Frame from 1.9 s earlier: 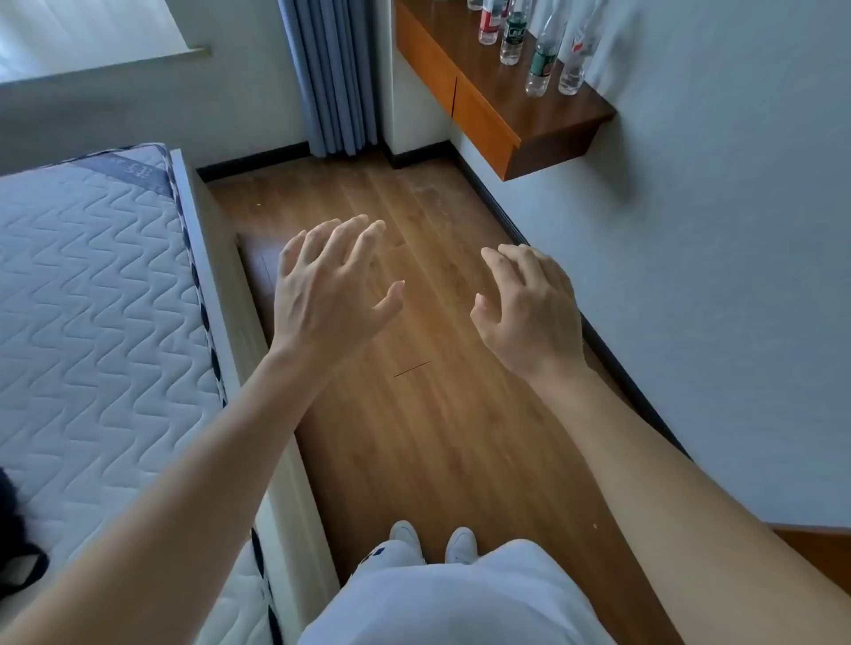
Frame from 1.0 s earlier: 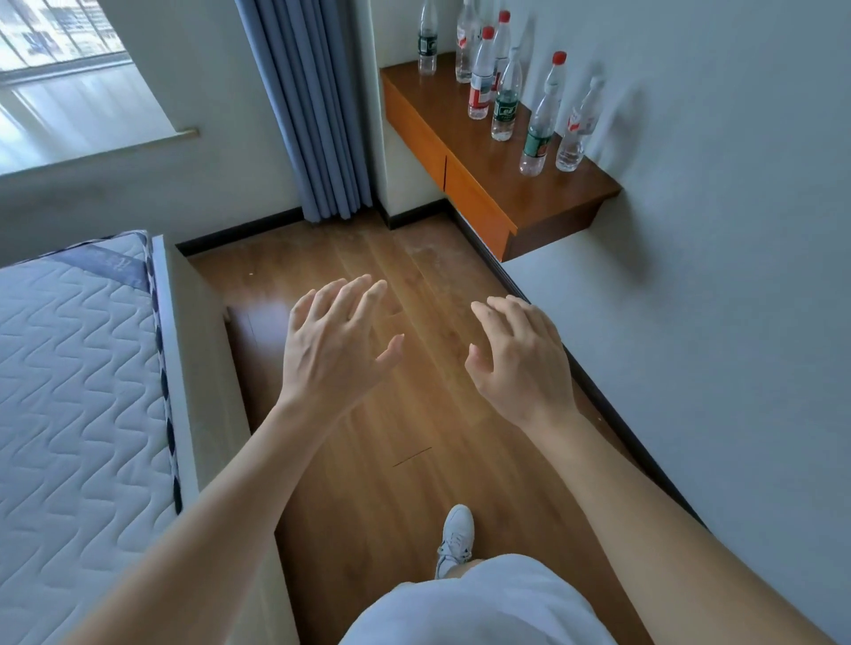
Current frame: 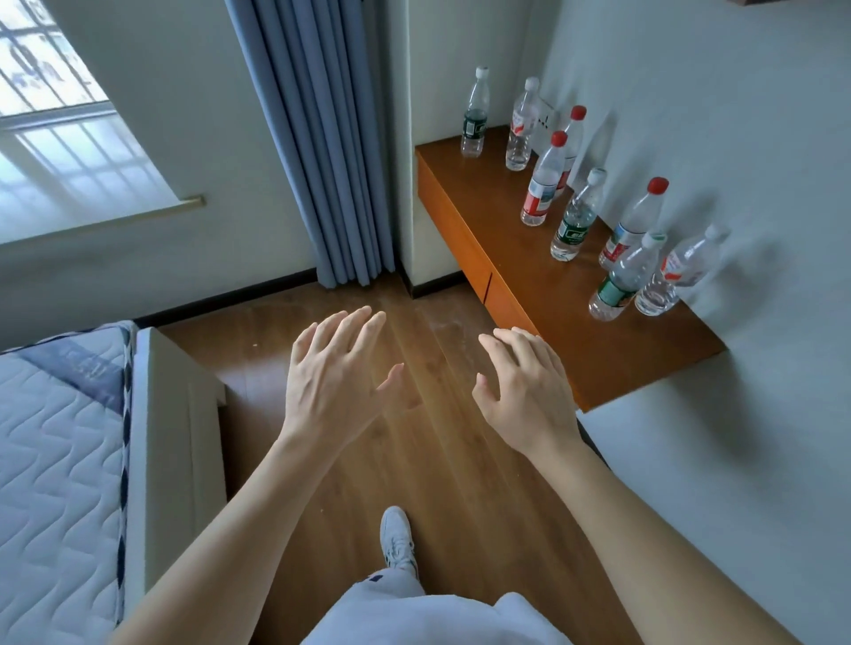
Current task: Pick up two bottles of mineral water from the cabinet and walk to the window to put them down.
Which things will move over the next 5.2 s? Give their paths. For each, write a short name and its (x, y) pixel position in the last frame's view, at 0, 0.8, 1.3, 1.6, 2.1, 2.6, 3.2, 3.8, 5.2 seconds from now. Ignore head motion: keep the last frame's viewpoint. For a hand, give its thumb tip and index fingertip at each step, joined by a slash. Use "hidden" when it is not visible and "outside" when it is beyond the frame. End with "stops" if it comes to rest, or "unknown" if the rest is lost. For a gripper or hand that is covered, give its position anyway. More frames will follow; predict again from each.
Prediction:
green-label water bottle with white cap: (576, 221) (576, 221) (576, 221) (576, 221) (576, 221) (582, 225) (608, 186) (607, 137) (243, 153)
green-label water bottle with white cap: (622, 282) (622, 282) (622, 282) (622, 282) (622, 282) (631, 287) (671, 239) (668, 180) (329, 139)
left hand: (397, 365)/(373, 319) (426, 213)/(417, 186) (524, 194)/(525, 170) (546, 204)/(554, 179) (560, 228)/(570, 203) (588, 234)/(593, 217) (619, 194)/(623, 179) (622, 139)/(621, 129) (275, 142)/(248, 138)
right hand: (484, 377)/(489, 344) (479, 239)/(492, 216) (556, 211)/(573, 193) (608, 221)/(630, 208) (605, 281)/(649, 289) (600, 270)/(642, 289) (640, 220)/(682, 239) (639, 165)/(685, 168) (309, 153)/(322, 135)

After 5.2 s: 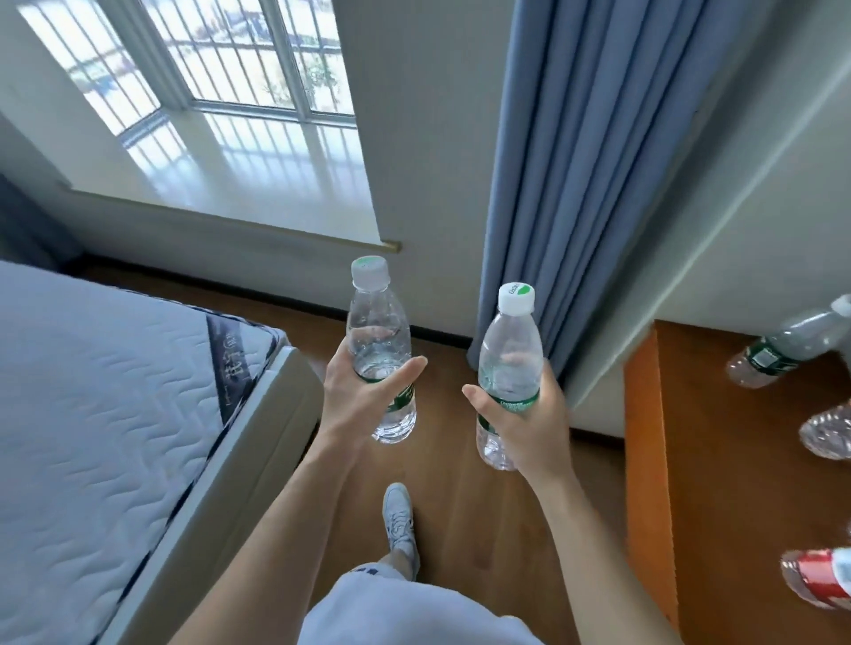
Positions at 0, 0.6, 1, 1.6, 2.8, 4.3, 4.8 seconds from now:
green-label water bottle with white cap: (382, 352) (267, 202) (247, 172) (213, 114) (13, 103) outside (48, 55)
green-label water bottle with white cap: (508, 378) (360, 215) (320, 178) (275, 116) (85, 109) (26, 53) (79, 54)
left hand: (424, 366)/(396, 341) (301, 209)/(280, 203) (278, 176)/(257, 177) (236, 117)/(214, 124) (43, 109)/(20, 111) (4, 60)/outside (60, 63)/(58, 57)
right hand: (465, 391)/(501, 365) (336, 232)/(364, 218) (300, 194)/(323, 180) (261, 129)/(274, 119) (76, 121)/(85, 110) (13, 60)/(25, 55) (70, 60)/(91, 62)

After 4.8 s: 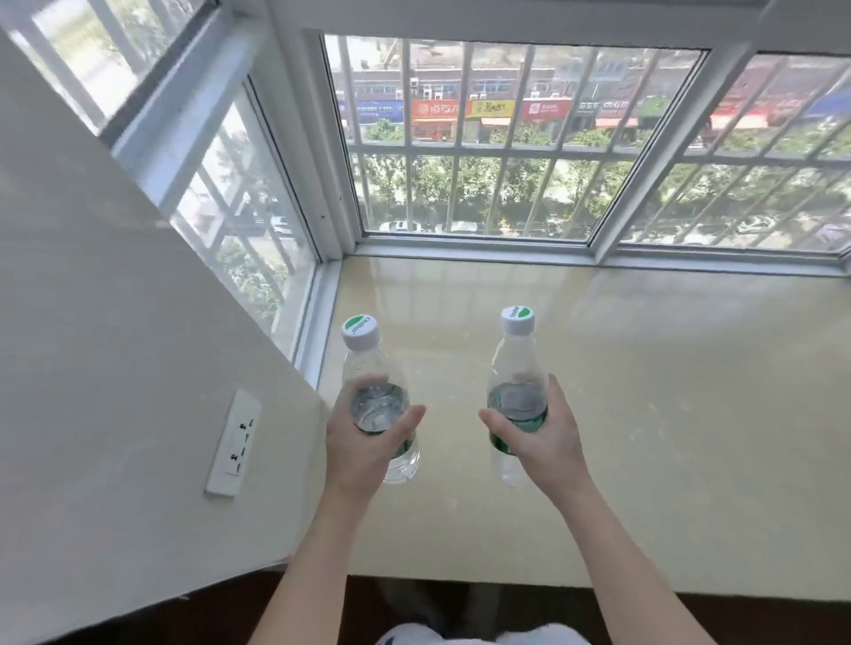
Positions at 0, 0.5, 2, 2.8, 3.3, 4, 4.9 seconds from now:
green-label water bottle with white cap: (380, 403) (428, 366) (409, 357) (425, 354) (425, 354) (425, 354) hidden
green-label water bottle with white cap: (516, 396) (503, 393) (474, 366) stops
left hand: (423, 417)/(393, 387) (441, 406)/(416, 382) (420, 386)/(401, 370) (390, 377)/(372, 332) (456, 288)/(426, 240) (652, 288)/(632, 220) outside
right hand: (482, 416)/(511, 387) (476, 415)/(494, 392) (451, 393)/(464, 378) (505, 382)/(513, 354) (549, 296)/(560, 252) (759, 315)/(790, 267) outside

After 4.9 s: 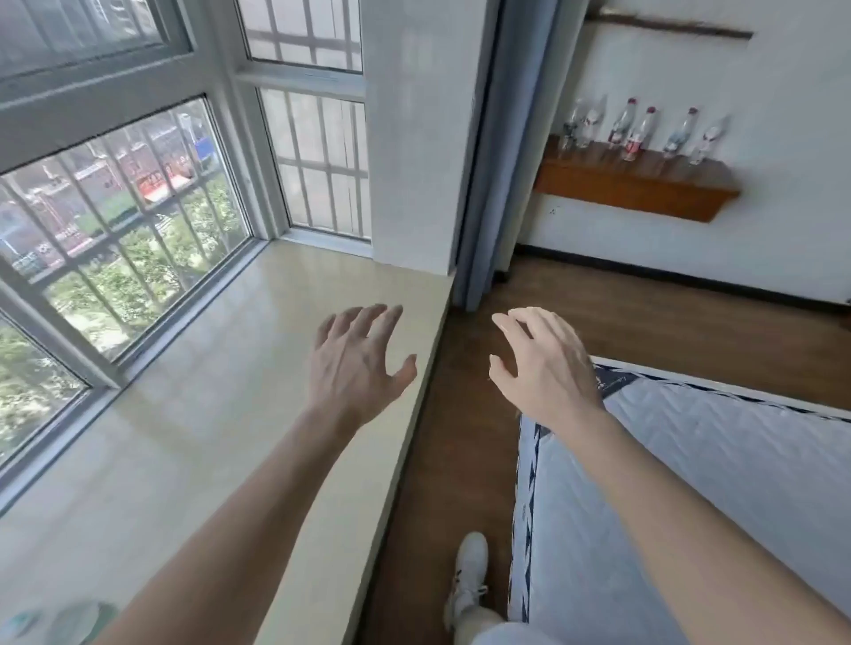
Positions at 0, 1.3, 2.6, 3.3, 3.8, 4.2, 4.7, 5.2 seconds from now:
left hand: (411, 357)/(392, 311) (544, 193)/(537, 178) (647, 132)/(645, 123) (695, 128)/(694, 120) (703, 126)/(701, 120) (692, 136)/(684, 132) (687, 138)/(667, 132) (693, 136)/(678, 131)
right hand: (501, 357)/(504, 325) (583, 212)/(587, 201) (660, 149)/(671, 144) (707, 140)/(717, 136) (721, 135)/(730, 132) (724, 141)/(729, 138) (717, 139)/(722, 137) (697, 143)/(701, 146)

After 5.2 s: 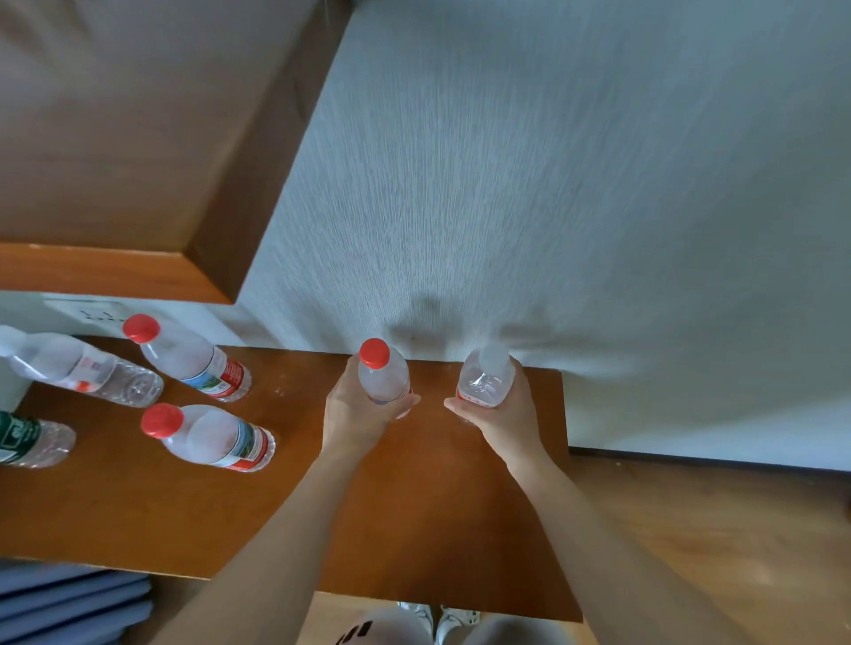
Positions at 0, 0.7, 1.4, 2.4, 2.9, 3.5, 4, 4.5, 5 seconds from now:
red-capped water bottle: (384, 376) (424, 321) (331, 411) hidden hidden hidden hidden hidden hidden
white-capped water bottle with red label: (484, 380) (569, 327) (470, 365) outside hidden hidden hidden hidden hidden
left hand: (420, 399)/(380, 363) (460, 342)/(417, 298) (392, 409)/(325, 372) unknown
right hand: (443, 407)/(472, 389) (520, 327)/(583, 298) (413, 384)/(463, 329) outside unknown

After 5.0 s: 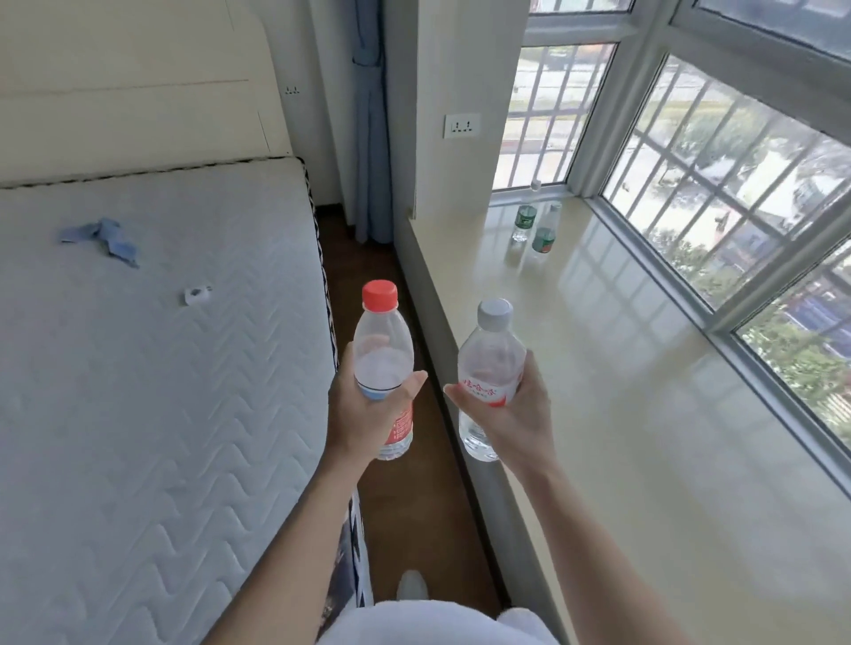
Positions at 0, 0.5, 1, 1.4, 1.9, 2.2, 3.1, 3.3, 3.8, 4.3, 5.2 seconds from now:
red-capped water bottle: (384, 370) (352, 255) (385, 139) (437, 106) (523, 99) (556, 142) (578, 259) (575, 263) (569, 273) (569, 274) (574, 190)
white-capped water bottle with red label: (488, 380) (446, 267) (453, 162) (490, 138) (566, 152) (582, 189) (599, 294) (597, 300) (595, 312) (594, 313) (588, 216)
left hand: (422, 378)/(387, 342) (384, 263)/(349, 236) (407, 151)/(386, 129) (455, 123)/(442, 100) (530, 115)/(532, 112) (556, 158)/(565, 154) (574, 277)/(582, 264) (572, 280)/(579, 267) (561, 289)/(567, 279) (552, 293)/(563, 281) (585, 186)/(602, 175)
right hand: (450, 391)/(488, 360) (414, 264)/(442, 249) (431, 150)/(451, 144) (470, 131)/(490, 120) (545, 146)/(569, 146) (564, 180)/(586, 185) (583, 282)/(601, 293) (578, 288)/(598, 298) (571, 300)/(589, 309) (563, 303)/(584, 312) (612, 217)/(637, 213)

